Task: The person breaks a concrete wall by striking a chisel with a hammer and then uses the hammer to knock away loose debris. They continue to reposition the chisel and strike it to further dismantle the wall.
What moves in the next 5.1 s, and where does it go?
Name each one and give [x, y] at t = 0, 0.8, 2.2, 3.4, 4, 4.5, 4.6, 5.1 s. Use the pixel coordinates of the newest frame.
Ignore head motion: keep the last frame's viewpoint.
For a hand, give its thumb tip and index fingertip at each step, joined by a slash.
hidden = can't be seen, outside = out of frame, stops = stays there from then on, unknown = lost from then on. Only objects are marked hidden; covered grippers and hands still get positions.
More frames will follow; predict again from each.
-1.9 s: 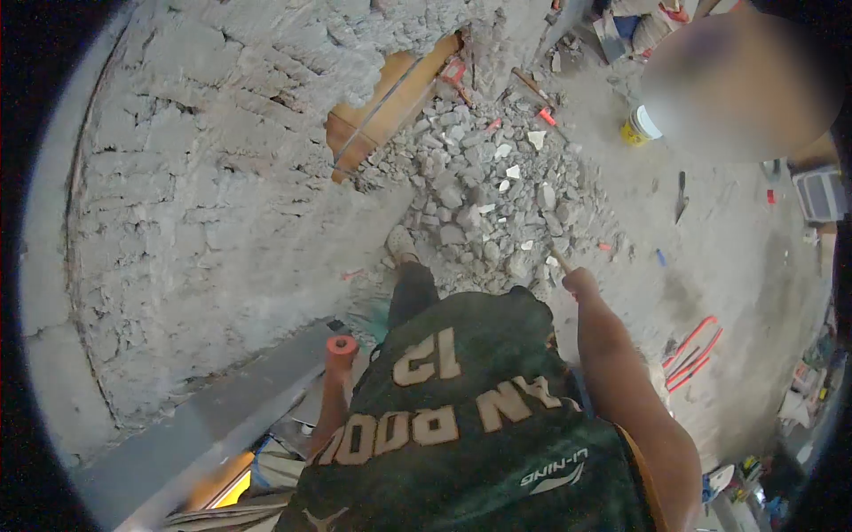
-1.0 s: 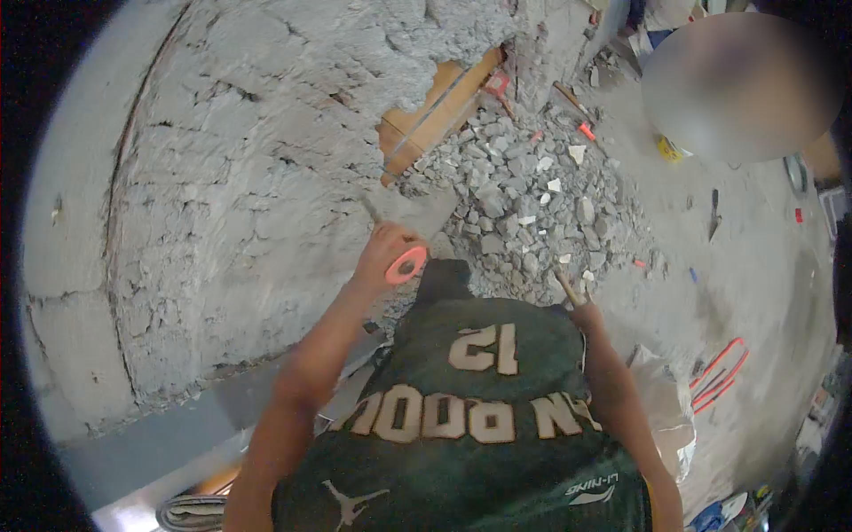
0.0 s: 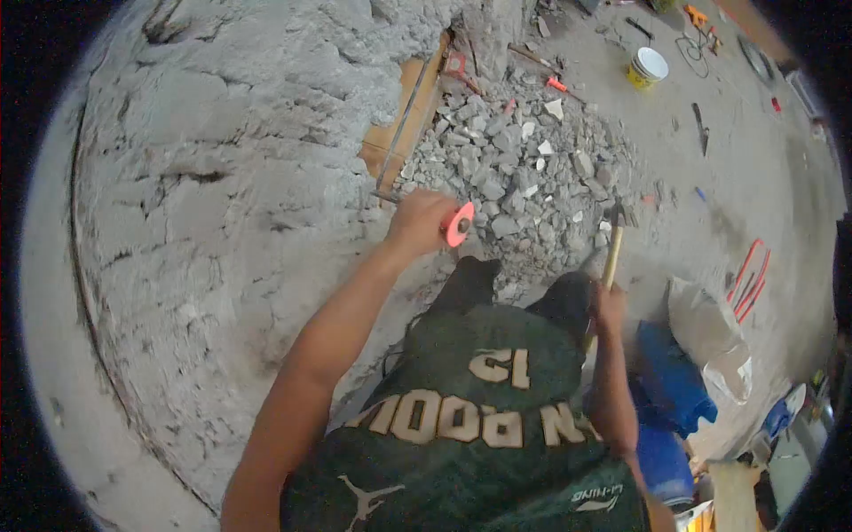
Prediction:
steel chisel with orange hand guard: [449, 221] [440, 205] [432, 208] [492, 254] [444, 202] [441, 209] [443, 202] [441, 198]
claw hammer with wooden handle: [611, 262] [663, 321] [675, 421] [627, 291] [619, 324] [515, 274] [586, 286] [508, 283]
left hand: [457, 227]/[455, 211] [450, 203]/[449, 188] [442, 207]/[440, 191] [497, 259]/[502, 245] [448, 209]/[449, 196] [447, 207]/[448, 194] [447, 205]/[448, 191] [448, 199]/[449, 186]
right hand: [596, 279]/[596, 291] [647, 337]/[615, 321] [677, 436]/[664, 398] [624, 300]/[593, 297] [617, 334]/[587, 330] [514, 279]/[495, 293] [578, 297]/[552, 297] [508, 282]/[489, 297]

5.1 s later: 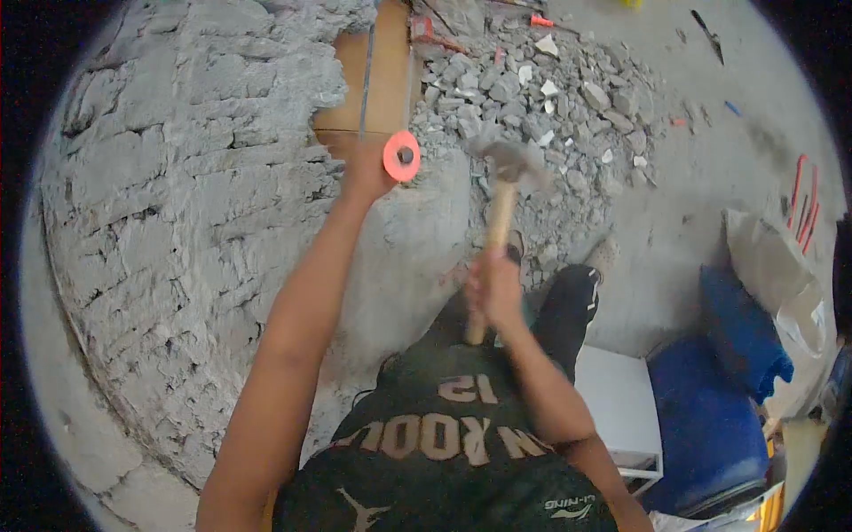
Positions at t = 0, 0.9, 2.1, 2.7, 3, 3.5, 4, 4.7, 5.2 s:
steel chisel with orange hand guard: [397, 157] [392, 158] [390, 163] [389, 165] [389, 165] [387, 167] [385, 167] [382, 170] [378, 172]
claw hammer with wooden handle: [497, 238] [729, 308] [723, 303] [703, 276] [468, 262] [722, 362] [691, 280] [695, 297] [538, 225]
left hand: [405, 156]/[402, 141] [401, 160]/[396, 148] [397, 166]/[397, 146] [395, 166]/[393, 147] [395, 169]/[394, 151] [394, 168]/[393, 148] [391, 168]/[391, 149] [391, 171]/[389, 151] [386, 169]/[383, 149]
right hand: [496, 237]/[477, 261] [765, 350]/[740, 291] [752, 332]/[720, 276] [657, 253]/[644, 262] [461, 267]/[466, 276] [727, 347]/[696, 348] [632, 257]/[624, 259] [653, 265]/[643, 266] [500, 251]/[501, 250]

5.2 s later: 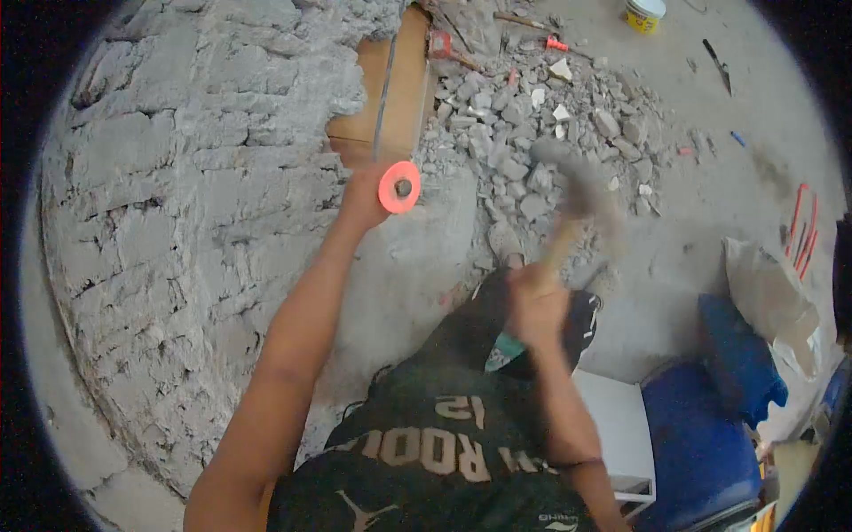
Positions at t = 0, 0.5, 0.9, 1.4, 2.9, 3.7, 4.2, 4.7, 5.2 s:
steel chisel with orange hand guard: [395, 186] [392, 186] [413, 183] [405, 207] [399, 152] [399, 159] [401, 160] [399, 169] [386, 205]
claw hammer with wooden handle: [556, 253] [453, 281] [625, 316] [642, 405] [705, 247] [436, 222] [691, 255] [703, 244] [563, 237]
left hand: [404, 184]/[403, 162] [404, 186]/[402, 166] [439, 199]/[432, 168] [431, 217]/[426, 192] [417, 149]/[393, 129] [412, 153]/[392, 133] [413, 159]/[394, 139] [413, 169]/[395, 145] [401, 204]/[390, 178]
right hand: [518, 277]/[519, 275] [437, 298]/[440, 304] [611, 327]/[613, 333] [635, 395]/[626, 411] [747, 274]/[659, 207] [483, 224]/[456, 249] [734, 271]/[661, 227] [754, 262]/[681, 209] [549, 246]/[542, 271]

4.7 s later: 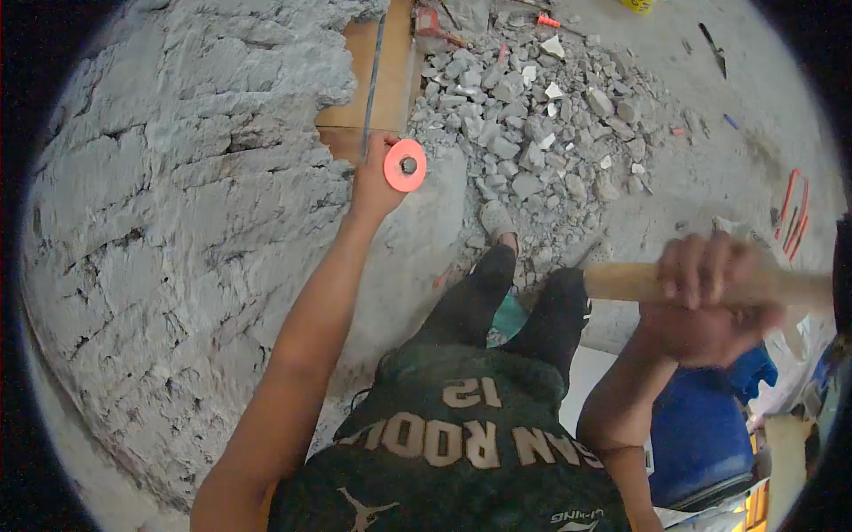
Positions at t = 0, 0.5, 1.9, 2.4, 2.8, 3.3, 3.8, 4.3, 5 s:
steel chisel with orange hand guard: [401, 165] [388, 204] [501, 129] hidden hidden [559, 427] [438, 378] [436, 411] [469, 323]
claw hammer with wooden handle: [726, 285] [573, 235] [653, 375] [642, 381] [656, 401] [697, 338] [681, 282] [670, 325] [675, 328]
left hand: [415, 164]/[395, 139] [404, 202]/[390, 175] [542, 151]/[550, 124] unknown
right hand: [765, 303]/[712, 254] [559, 245]/[551, 268] [641, 377]/[631, 392] [632, 385]/[629, 393] [647, 401]/[645, 406] [688, 343]/[688, 344] [672, 292]/[675, 302] [666, 334]/[669, 339] [667, 337]/[670, 346]

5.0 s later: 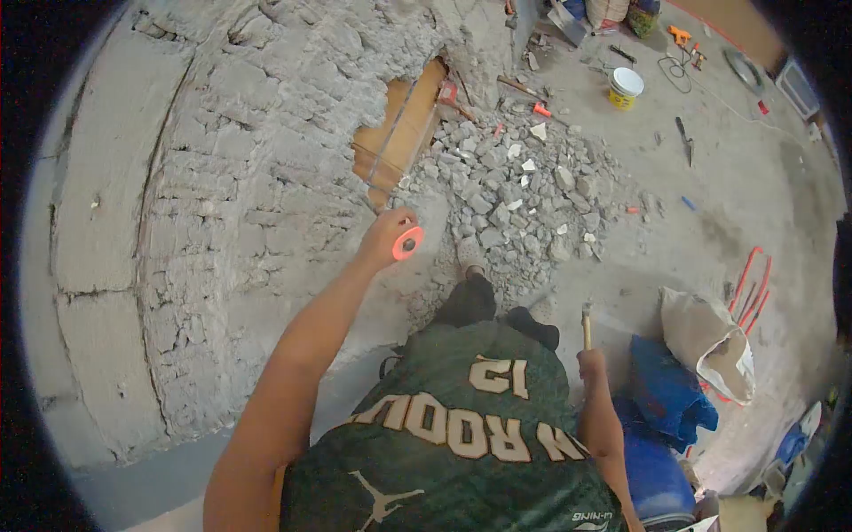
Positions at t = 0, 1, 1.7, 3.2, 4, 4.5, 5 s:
steel chisel with orange hand guard: [402, 237] [381, 133] [432, 101] [425, 82] stops
claw hammer with wooden handle: [587, 339] [533, 216] [572, 192] [567, 83] [477, 134] [560, 99] [650, 74]
left hand: [412, 239]/[414, 226] [395, 134]/[398, 124] [439, 101]/[438, 94] [428, 81]/[424, 72] stops
right hand: [579, 347]/[582, 355] [522, 222]/[537, 235] [562, 198]/[569, 211] [526, 88]/[521, 96] [458, 148]/[459, 156] [524, 102]/[518, 107] [642, 66]/[637, 80]

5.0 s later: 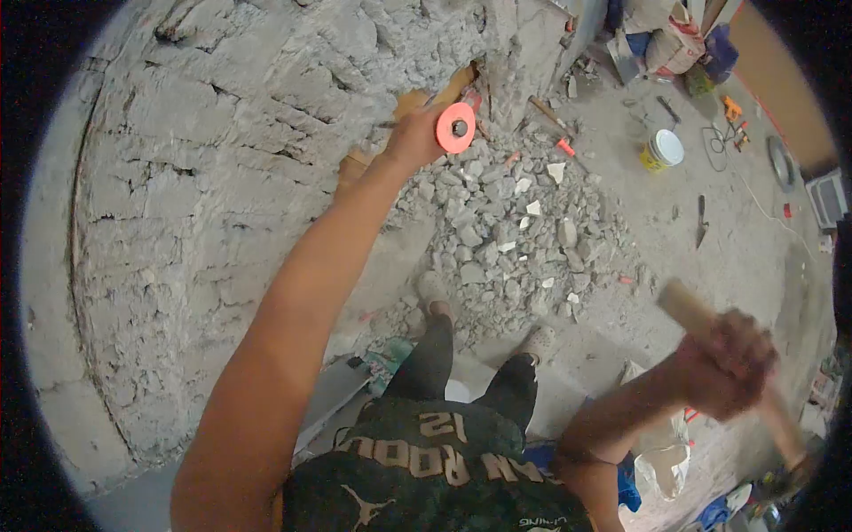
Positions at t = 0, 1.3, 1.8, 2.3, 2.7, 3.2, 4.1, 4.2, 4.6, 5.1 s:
steel chisel with orange hand guard: [451, 128] [446, 131] [449, 139] [442, 143] [444, 149] [423, 181] [457, 326] [451, 303] [434, 202] [410, 180]
claw hammer with wooden handle: [745, 372] [706, 353] [560, 286] [473, 231] [603, 346] [541, 359] [557, 380] [558, 371] [557, 398] [580, 393]
left hand: [455, 128]/[455, 110] [452, 130]/[451, 116] [458, 137]/[460, 119] [457, 144]/[459, 123] [451, 153]/[456, 136] [429, 188]/[440, 177] [466, 332]/[470, 315] [459, 310]/[468, 295] [445, 206]/[459, 193] [428, 181]/[435, 167]
right hand: [748, 353]/[730, 361] [687, 325]/[680, 318] [530, 298]/[531, 302] [450, 252]/[450, 257] [542, 301]/[550, 282] [531, 372]/[533, 371] [552, 376]/[549, 388] [552, 368]/[550, 380] [549, 393]/[545, 407] [574, 386]/[565, 399]

